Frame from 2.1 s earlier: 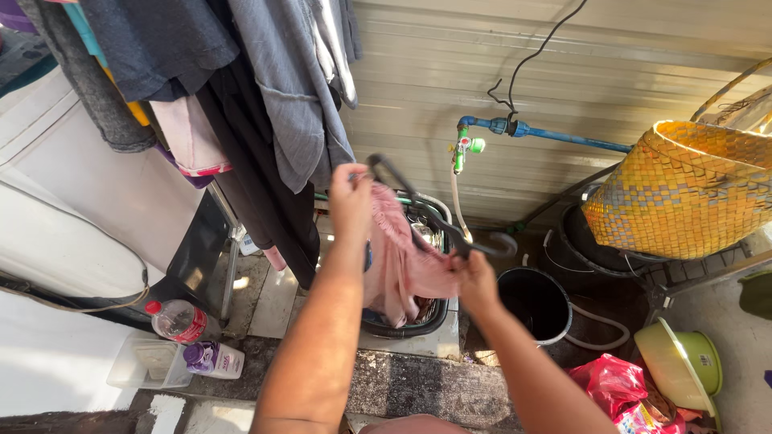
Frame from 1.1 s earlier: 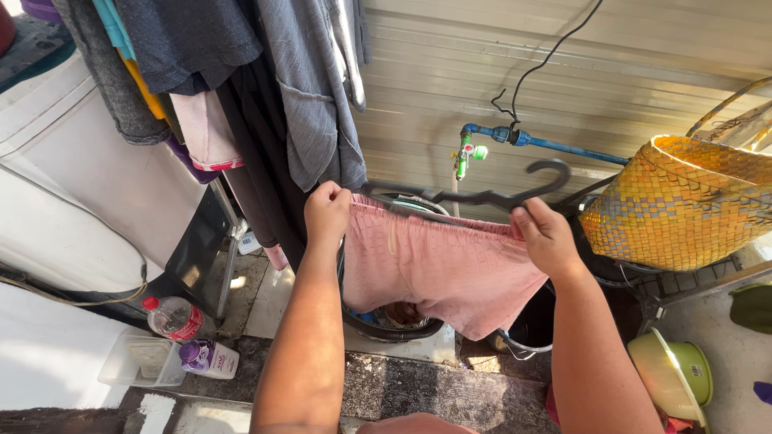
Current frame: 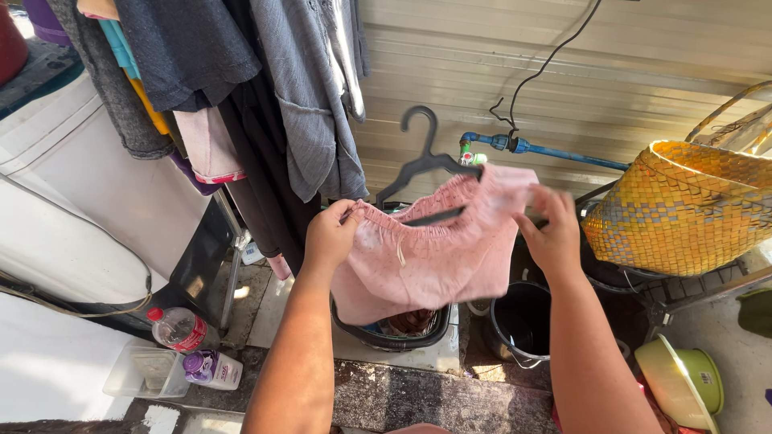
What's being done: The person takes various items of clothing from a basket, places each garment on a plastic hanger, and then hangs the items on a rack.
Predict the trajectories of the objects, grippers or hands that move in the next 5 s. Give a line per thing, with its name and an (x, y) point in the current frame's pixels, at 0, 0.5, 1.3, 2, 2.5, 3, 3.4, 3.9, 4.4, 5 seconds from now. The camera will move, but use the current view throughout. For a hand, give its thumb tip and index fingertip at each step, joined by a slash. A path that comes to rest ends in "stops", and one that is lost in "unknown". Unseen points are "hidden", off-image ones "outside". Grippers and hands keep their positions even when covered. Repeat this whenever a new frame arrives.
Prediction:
pink patterned shorts: (428, 253) (432, 258) (456, 247) (424, 21) (327, 29) (319, 115) stops
black plastic hanger: (428, 171) (439, 213) (461, 148) hidden hidden hidden hidden hidden hidden hidden
brown shorts with white pockets: (416, 321) (416, 321) (416, 321) (416, 321) (416, 321) (416, 321) (416, 321) (409, 279) (406, 278) (425, 252)
left hand: (363, 208)/(359, 203) (366, 233)/(363, 222) (397, 184)/(385, 164) (308, 88)/(291, 52) outside (345, 149)/(342, 142) (387, 282)/(388, 286) (369, 306)/(373, 315) (380, 315)/(376, 309) (418, 260)/(420, 247)
right hand: (515, 216)/(527, 194) (540, 182)/(538, 181) (551, 211)/(544, 196) outside outside (331, 38)/(344, 16) (419, 267)/(417, 267) (401, 320)/(402, 322) (414, 299)/(415, 303) (445, 270)/(451, 246)

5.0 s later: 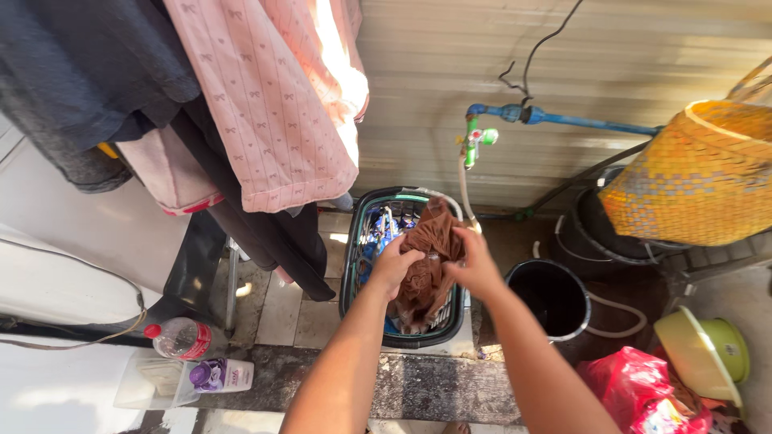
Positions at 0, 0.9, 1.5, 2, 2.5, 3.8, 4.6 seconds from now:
brown shorts with white pockets: (428, 259) (433, 292) (429, 292) (443, 262) (412, 300) (420, 272) (425, 257)
left hand: (420, 252)/(421, 236) (423, 241)/(432, 236) (399, 247)/(386, 227) (383, 253)/(394, 252) (433, 260)/(440, 253) (398, 227)/(432, 232) (405, 242)/(413, 243)
right hand: (452, 259)/(456, 231) (466, 252)/(465, 251) (477, 229)/(466, 221) (527, 213)/(533, 180) (439, 276)/(436, 271) (439, 270)/(437, 269) (452, 264)/(464, 243)

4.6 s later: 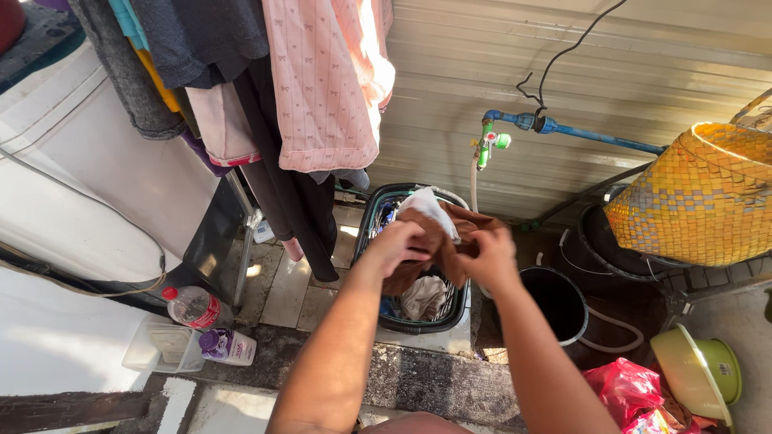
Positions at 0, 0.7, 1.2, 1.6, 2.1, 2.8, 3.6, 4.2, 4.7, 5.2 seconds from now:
brown shorts with white pockets: (437, 241) (418, 262) (380, 283) (369, 271) (381, 272) (429, 267) (459, 287) (463, 268) (471, 298) (465, 268)
black plastic hanger: hidden hidden hidden hidden (463, 231) (525, 174) (475, 248) (504, 226) (478, 229) (477, 203)
left hand: (419, 228)/(426, 231) (396, 225)/(391, 213) (365, 246)/(355, 240) (363, 245)/(356, 239) (368, 238)/(363, 234) (419, 195)/(412, 196) (363, 193)/(358, 196) (362, 183)/(355, 193) (436, 232)/(426, 220) (443, 217)/(430, 210)
right hand: (460, 252)/(472, 235) (428, 259)/(426, 237) (402, 269)/(400, 267) (376, 255)/(374, 238) (438, 226)/(438, 218) (513, 225)/(513, 205) (489, 262)/(477, 255) (512, 242)/(500, 237) (487, 242)/(487, 243) (549, 216)/(553, 204)

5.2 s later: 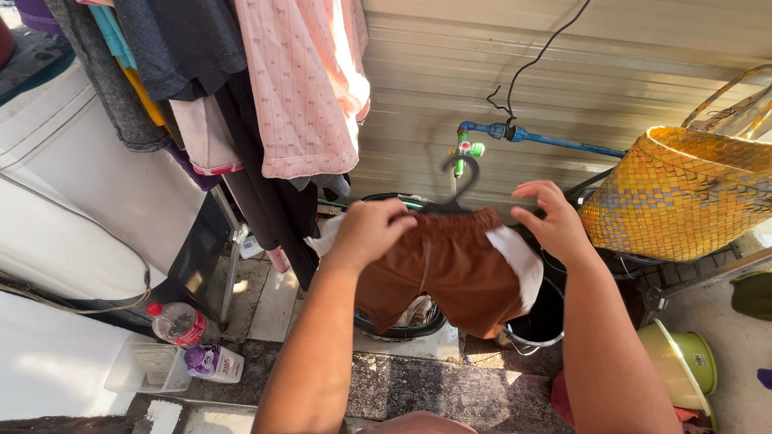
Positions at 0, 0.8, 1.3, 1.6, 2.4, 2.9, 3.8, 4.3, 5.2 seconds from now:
brown shorts with white pockets: (440, 268) (450, 221) (457, 254) (476, 262) (392, 170) (322, 94) stops
black plastic hanger: (449, 205) (409, 148) (449, 186) (456, 164) hidden hidden hidden hidden hidden
dark green garment: (378, 291) (378, 291) (378, 291) (378, 291) (378, 291) (378, 291) (378, 291) (384, 276) (401, 222)
left hand: (416, 219)/(404, 213) (390, 179)/(377, 182) (418, 199)/(407, 195) (426, 178)/(416, 165) (331, 89)/(332, 69) (336, 166)/(342, 161) (363, 291)/(374, 299) (362, 297)/(372, 303) (411, 265)/(391, 240)
right hand: (518, 216)/(521, 204) (542, 259)/(527, 251) (522, 244)/(518, 232) (538, 229)/(532, 223) unknown

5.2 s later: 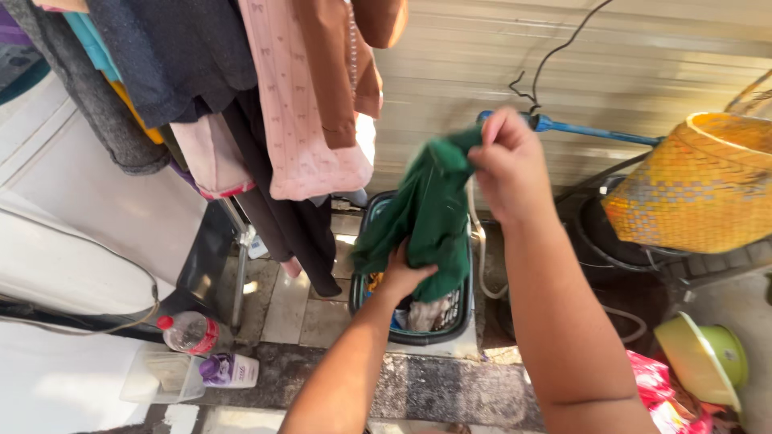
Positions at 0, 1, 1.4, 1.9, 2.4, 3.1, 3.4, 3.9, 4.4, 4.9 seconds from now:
dark green garment: (428, 217) (455, 245) (449, 313) (425, 301) (448, 289) (419, 289) (431, 275) (440, 267) (441, 285) (431, 308)
left hand: (430, 262)/(407, 237) (430, 186)/(436, 170) (439, 317)/(428, 302) (416, 250)/(416, 249) (416, 280)/(401, 267) (429, 261)/(415, 245) (394, 245)/(384, 230) (419, 204)/(430, 202) (428, 233)/(427, 229) (502, 248)/(498, 236)
right hand: (474, 155)/(495, 144) (453, 301)/(455, 295) (453, 264)/(443, 268) (449, 280)/(449, 253) (468, 254)/(473, 248) (460, 247)/(455, 246) (512, 214)/(502, 218) (474, 239)/(459, 231) (495, 245)/(505, 247) (520, 262)/(526, 250)

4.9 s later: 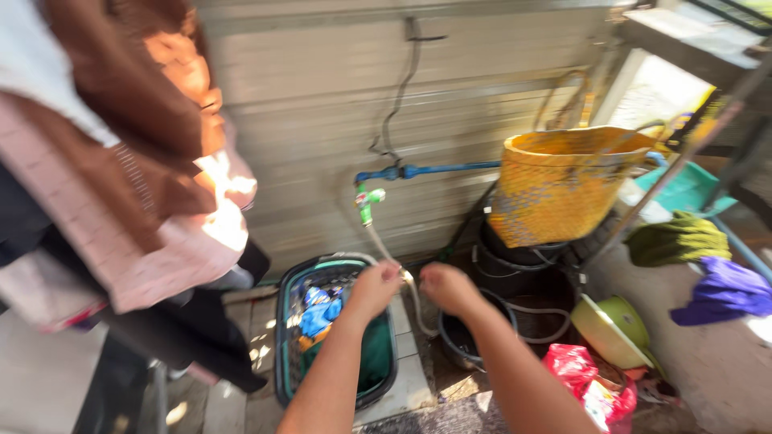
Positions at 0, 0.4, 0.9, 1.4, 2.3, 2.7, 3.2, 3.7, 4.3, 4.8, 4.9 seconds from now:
dark green garment: (368, 359) (368, 359) (368, 359) (368, 359) (368, 359) (368, 359) (368, 359) (368, 359) (360, 361) (350, 353) (339, 360)
bunch of plastic hangers: hidden hidden outside outside outside outside (697, 125) (440, 275) (367, 300) stops
left hand: (401, 281)/(397, 271) (617, 111)/(617, 91) outside outside outside outside (640, 89)/(683, 42) (347, 297)/(345, 295) (361, 360)/(352, 349) (338, 335)/(334, 341) (318, 318)/(313, 322)
right hand: (423, 288)/(425, 275) (717, 106)/(723, 95) outside outside outside outside (658, 186)/(724, 142) (465, 301)/(464, 267) (387, 320)/(387, 290) stops

